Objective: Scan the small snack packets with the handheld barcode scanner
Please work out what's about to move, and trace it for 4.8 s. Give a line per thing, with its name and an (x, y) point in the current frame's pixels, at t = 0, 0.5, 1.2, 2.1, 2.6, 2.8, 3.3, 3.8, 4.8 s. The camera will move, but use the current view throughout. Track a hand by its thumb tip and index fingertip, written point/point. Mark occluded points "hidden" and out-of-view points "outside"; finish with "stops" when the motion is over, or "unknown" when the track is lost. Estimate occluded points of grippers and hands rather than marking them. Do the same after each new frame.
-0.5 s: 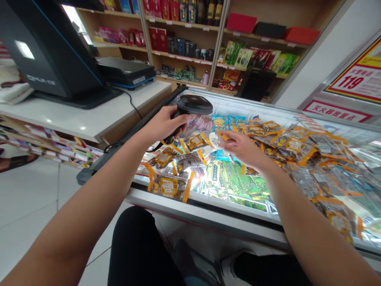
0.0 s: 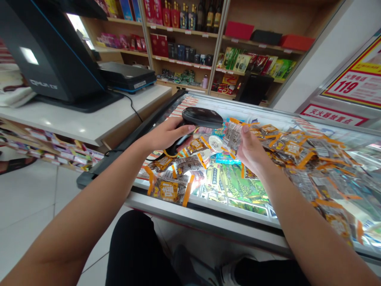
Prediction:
black handheld barcode scanner: (196, 121) (196, 123) (185, 109) (198, 124) (202, 131) (192, 115) (180, 104) (184, 107) (197, 125)
orange-edged snack packet: (196, 146) (196, 146) (196, 146) (233, 123) (234, 124) (240, 118) hidden hidden hidden
orange-edged snack packet: (189, 165) (189, 165) (189, 165) (189, 165) (189, 165) (189, 165) (189, 165) (187, 161) (226, 136)
left hand: (197, 129)/(191, 137) (196, 130)/(188, 140) (188, 117)/(182, 124) (199, 134)/(191, 142) (200, 140)/(188, 150) (192, 127)/(186, 133) (184, 117)/(179, 118) (186, 120)/(182, 122) (195, 137)/(187, 141)
right hand: (244, 122)/(222, 124) (234, 129)/(223, 127) (203, 153)/(191, 140) (236, 125)/(237, 123) (235, 125)/(237, 125) (246, 124)/(246, 122) (206, 149)/(207, 142) (187, 166)/(198, 155) (219, 137)/(226, 127)

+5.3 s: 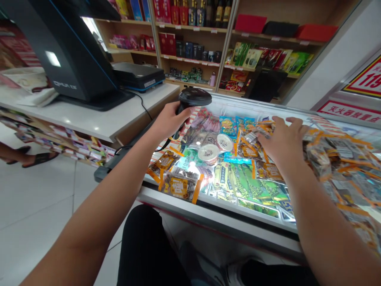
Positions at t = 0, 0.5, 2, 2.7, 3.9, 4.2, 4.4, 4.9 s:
black handheld barcode scanner: (190, 100) (190, 102) (208, 114) (190, 96) (207, 116) (209, 120) (205, 114) (177, 92)
orange-edged snack packet: (179, 187) (180, 186) (247, 126) (257, 135) hidden hidden hidden hidden
orange-edged snack packet: hidden hidden (188, 163) (188, 163) (236, 133) (236, 133) (238, 132) hidden
left hand: (194, 110)/(189, 116) (196, 111)/(190, 118) (207, 123)/(201, 133) (194, 106)/(189, 114) (206, 124)/(200, 131) (207, 129)/(198, 135) (205, 123)/(199, 129) (182, 97)/(183, 106)
right hand: (259, 131)/(272, 117) (186, 188)/(182, 180) (246, 131)/(243, 125) (269, 132)/(268, 129) (230, 137)/(241, 126) (227, 138)/(239, 127) (235, 138)/(251, 119) (182, 173)/(175, 161)

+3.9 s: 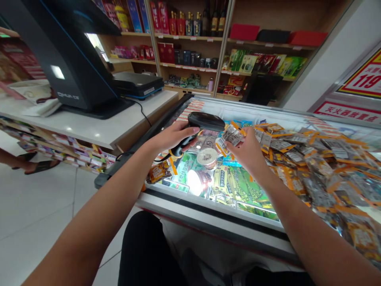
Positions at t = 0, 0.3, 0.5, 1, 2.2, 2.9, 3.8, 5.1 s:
black handheld barcode scanner: (201, 123) (203, 126) (199, 121) (176, 100) (197, 119) (192, 121) (191, 135) (191, 135)
orange-edged snack packet: (160, 171) (160, 171) (160, 171) (160, 171) (235, 132) (226, 149) (222, 154) hidden
left hand: (201, 130)/(196, 137) (202, 134)/(195, 140) (200, 129)/(195, 135) (179, 105)/(179, 113) (199, 127)/(195, 133) (193, 133)/(188, 128) (193, 121)/(191, 101) (259, 164)/(250, 138)
right hand: (226, 142)/(236, 130) (224, 143)/(234, 132) (231, 142)/(246, 123) (179, 178)/(172, 167) (239, 132)/(245, 136) (233, 146)/(237, 140) (234, 146)/(235, 139) (370, 155)/(365, 143)

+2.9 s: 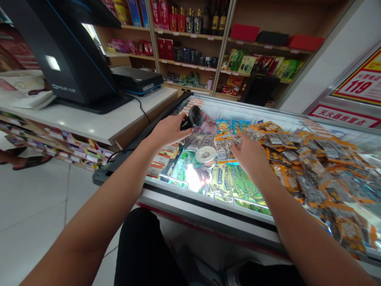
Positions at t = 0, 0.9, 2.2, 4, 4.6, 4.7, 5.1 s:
black handheld barcode scanner: (193, 118) (191, 133) stops
left hand: (194, 130)/(188, 125) (195, 119)/(193, 98) (256, 162)/(248, 137) (281, 153)/(273, 135) (286, 165)/(278, 143) stops
right hand: (232, 144)/(236, 139) (234, 145)/(234, 138) (358, 155)/(354, 144) outside/(362, 147) (313, 136)/(312, 133) unknown

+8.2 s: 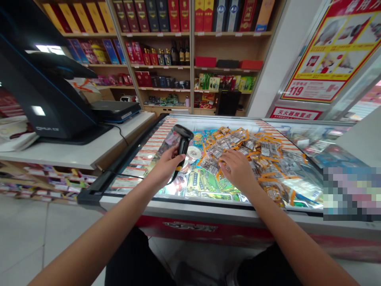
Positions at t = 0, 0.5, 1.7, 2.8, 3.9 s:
black handheld barcode scanner: (182, 141) (212, 153) (278, 149) (242, 139) (236, 147)
orange-edged snack packet: hidden hidden (216, 151) (205, 151) (185, 144)
left hand: (187, 156)/(187, 149) (214, 175)/(204, 157) (159, 253)/(167, 251) (203, 153)/(201, 150) (181, 140)/(182, 140)
right hand: (221, 164)/(218, 161) (208, 154)/(204, 159) (285, 146)/(272, 150) (238, 141)/(236, 145) (233, 148)/(230, 154)

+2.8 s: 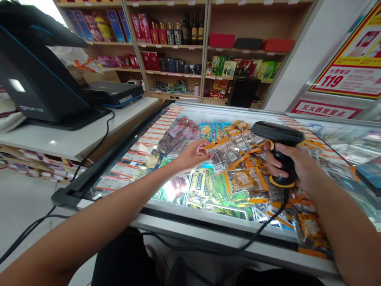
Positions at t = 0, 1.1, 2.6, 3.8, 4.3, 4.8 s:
black handheld barcode scanner: (280, 143) (270, 154) (259, 161) (271, 148) (270, 150) (264, 157)
orange-edged snack packet: (219, 155) (191, 142) (158, 148) stops
orange-edged snack packet: hidden hidden (208, 144) (162, 146) stops
orange-edged snack packet: hidden hidden hidden (228, 159) (217, 156) (213, 142)
left hand: (214, 156)/(211, 150) (187, 135)/(187, 134) (212, 150)/(208, 138) (224, 170)/(238, 158) (211, 165)/(219, 151) (208, 151)/(218, 139)
right hand: (272, 145)/(266, 149) (265, 156)/(257, 163) (255, 166)/(250, 175) (264, 149)/(259, 155) (265, 150)/(258, 157) (259, 161)/(254, 170)

